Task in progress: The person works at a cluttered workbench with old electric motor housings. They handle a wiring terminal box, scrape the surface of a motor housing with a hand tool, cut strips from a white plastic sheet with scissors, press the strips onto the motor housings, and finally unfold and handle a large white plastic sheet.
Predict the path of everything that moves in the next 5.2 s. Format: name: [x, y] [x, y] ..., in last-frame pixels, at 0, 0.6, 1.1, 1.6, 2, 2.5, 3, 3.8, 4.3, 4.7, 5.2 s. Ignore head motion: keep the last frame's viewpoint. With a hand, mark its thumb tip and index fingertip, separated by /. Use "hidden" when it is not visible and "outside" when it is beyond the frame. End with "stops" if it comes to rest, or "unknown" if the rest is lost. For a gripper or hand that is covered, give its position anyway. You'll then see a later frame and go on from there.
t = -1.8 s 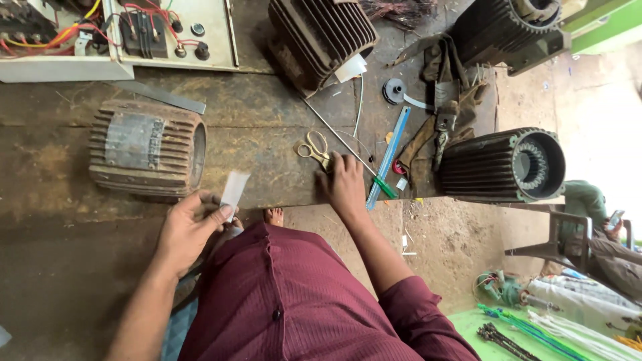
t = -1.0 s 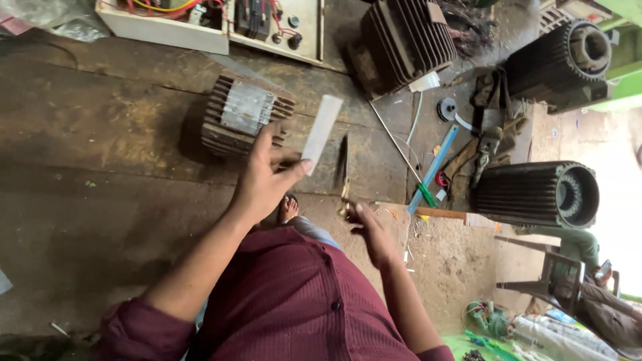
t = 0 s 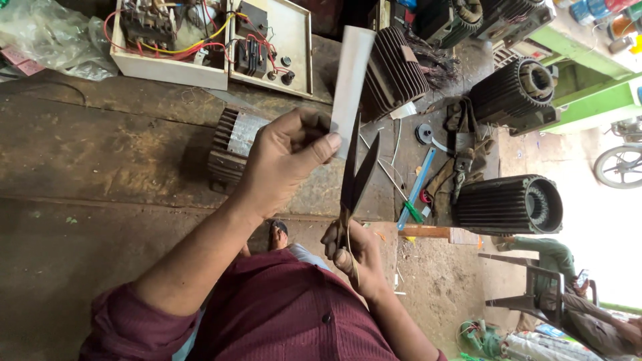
brass-handled scissors: [347, 206] [338, 201] [338, 206] [340, 209] [340, 210] [341, 210] [341, 209] [351, 215] [357, 212] [356, 213] [370, 213]
narrow white plastic strip: [350, 90] [357, 81] [360, 84] [361, 87] [362, 88] [357, 91] [352, 96] [369, 134] [374, 151] [373, 152] [383, 182]
left hand: [338, 141]/[337, 129] [342, 137]/[338, 94] [344, 139]/[335, 92] [347, 140]/[339, 95] [347, 141]/[342, 98] [349, 145]/[340, 102] [346, 133]/[342, 94] [359, 166]/[358, 129] [362, 178]/[364, 141] [363, 182]/[364, 163] [366, 202]/[372, 166]
right hand: [338, 260]/[328, 243] [320, 248]/[321, 243] [319, 252]/[323, 246] [319, 252]/[328, 251] [318, 250]/[329, 252] [319, 250]/[331, 250] [321, 253]/[331, 251] [329, 255]/[335, 251] [336, 250]/[338, 247] [337, 243]/[339, 246] [352, 232]/[347, 230]

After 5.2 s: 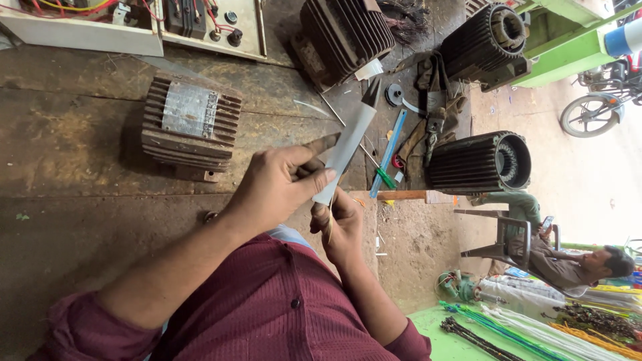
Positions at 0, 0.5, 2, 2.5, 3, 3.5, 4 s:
brass-handled scissors: [335, 187] [336, 171] [337, 161] stops
narrow white plastic strip: [345, 152] [322, 131] [226, 142] hidden hidden hidden hidden
left hand: [327, 176]/[332, 135] [301, 154]/[305, 132] [207, 145]/[169, 102] [208, 147]/[169, 104] [210, 148]/[171, 106] stops
right hand: [317, 208]/[314, 206] [330, 189]/[341, 197] [222, 149]/[221, 139] [212, 141]/[215, 132] [223, 151]/[225, 143] stops

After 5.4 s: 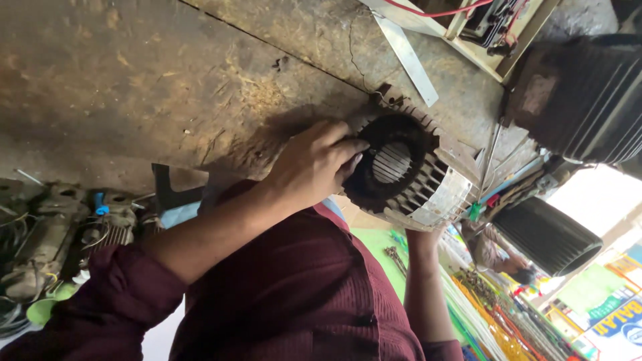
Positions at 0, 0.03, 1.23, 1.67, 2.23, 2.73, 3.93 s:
brass-handled scissors: hidden hidden [474, 197] [462, 186] [436, 215] [425, 235] [456, 190]
rusty finned motor housing with silver nameplate: [409, 168] [409, 170] [434, 193] stops
left hand: [355, 160]/[363, 144] [356, 159]/[364, 144] [343, 183]/[344, 164] [394, 176]/[418, 184] [389, 193]/[423, 204] [388, 184]/[411, 175] [333, 198]/[322, 183]
right hand: [402, 198]/[428, 181] [402, 198]/[428, 181] [449, 201]/[457, 195] [443, 198]/[455, 192] [418, 225]/[408, 222] [415, 228]/[402, 232] [436, 197]/[442, 198]

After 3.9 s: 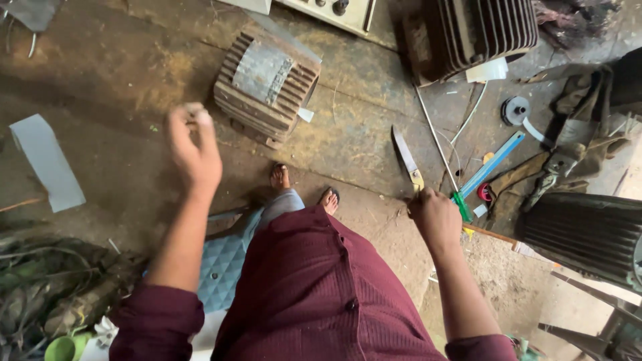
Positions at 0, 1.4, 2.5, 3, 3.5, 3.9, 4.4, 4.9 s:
brass-handled scissors: [415, 176] [415, 180] [480, 201] [449, 209] [449, 205] [435, 179] [452, 187] [452, 187]
narrow white plastic strip: [305, 114] [299, 96] [411, 127] [440, 132] [427, 135] [411, 172] [417, 192] [421, 199]
left hand: [206, 113]/[198, 104] [268, 90]/[272, 78] [445, 146]/[444, 134] [483, 155]/[479, 141] [458, 152]/[452, 144] [428, 171]/[436, 163] [425, 190]/[431, 167] [422, 208]/[428, 200]
right hand: [408, 198]/[420, 202] [406, 211]/[419, 207] [475, 258]/[429, 224] [420, 259]/[411, 243] [426, 244]/[415, 239] [428, 194]/[439, 194] [445, 197]/[446, 186] [434, 221]/[441, 213]

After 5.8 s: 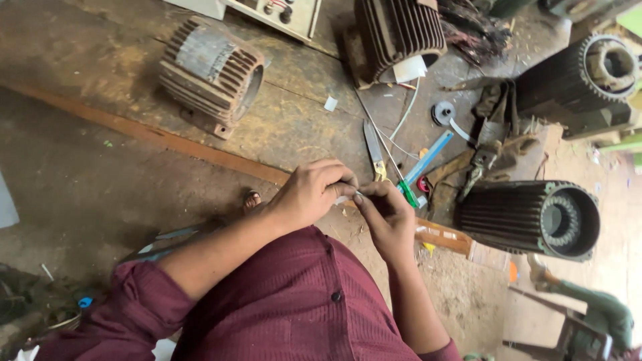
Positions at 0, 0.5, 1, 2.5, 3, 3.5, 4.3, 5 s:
brass-handled scissors: [378, 165] [378, 171] [344, 142] [353, 134] [353, 144] stops
narrow white plastic strip: [346, 198] [293, 125] [308, 133] hidden [280, 105] [269, 101] hidden hidden
left hand: [353, 190]/[351, 182] [325, 139]/[325, 138] [312, 162]/[323, 148] [315, 125]/[320, 117] [273, 104]/[270, 97] [213, 72]/[208, 52] [211, 73]/[203, 44] [213, 75]/[204, 43]
right hand: [358, 199]/[362, 192] [379, 199]/[369, 183] [337, 148]/[343, 140] [342, 141]/[350, 121] [289, 113]/[289, 101] [265, 111]/[269, 91] [246, 111]/[248, 101] [248, 104]/[252, 97]

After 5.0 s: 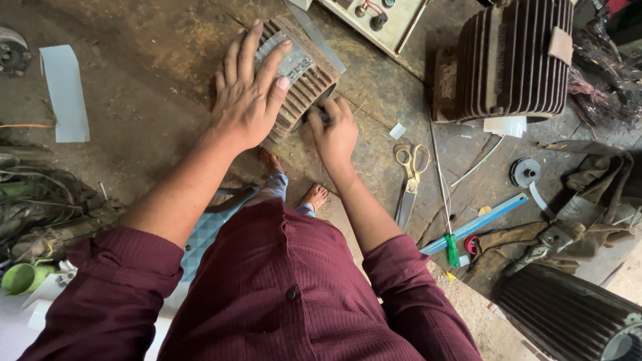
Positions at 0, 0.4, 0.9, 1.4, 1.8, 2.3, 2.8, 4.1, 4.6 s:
rusty finned motor housing with silver nameplate: [286, 76] [286, 76] [286, 76] [286, 76] [286, 76] [283, 73] [313, 107] [330, 137] [325, 126]
left hand: [284, 81]/[284, 43] [284, 78]/[284, 41] [284, 79]/[284, 42] [284, 79]/[285, 42] [285, 79]/[285, 41] [290, 85]/[288, 44] [235, 67]/[239, 53] [281, 90]/[280, 85] [282, 87]/[283, 83]
right hand: [312, 111]/[318, 104] [312, 108]/[319, 105] [315, 122]/[320, 110] [316, 123]/[321, 118] [315, 122]/[320, 117] [313, 117]/[319, 112] [342, 142]/[337, 133] [357, 187]/[363, 180] [340, 180]/[342, 171]

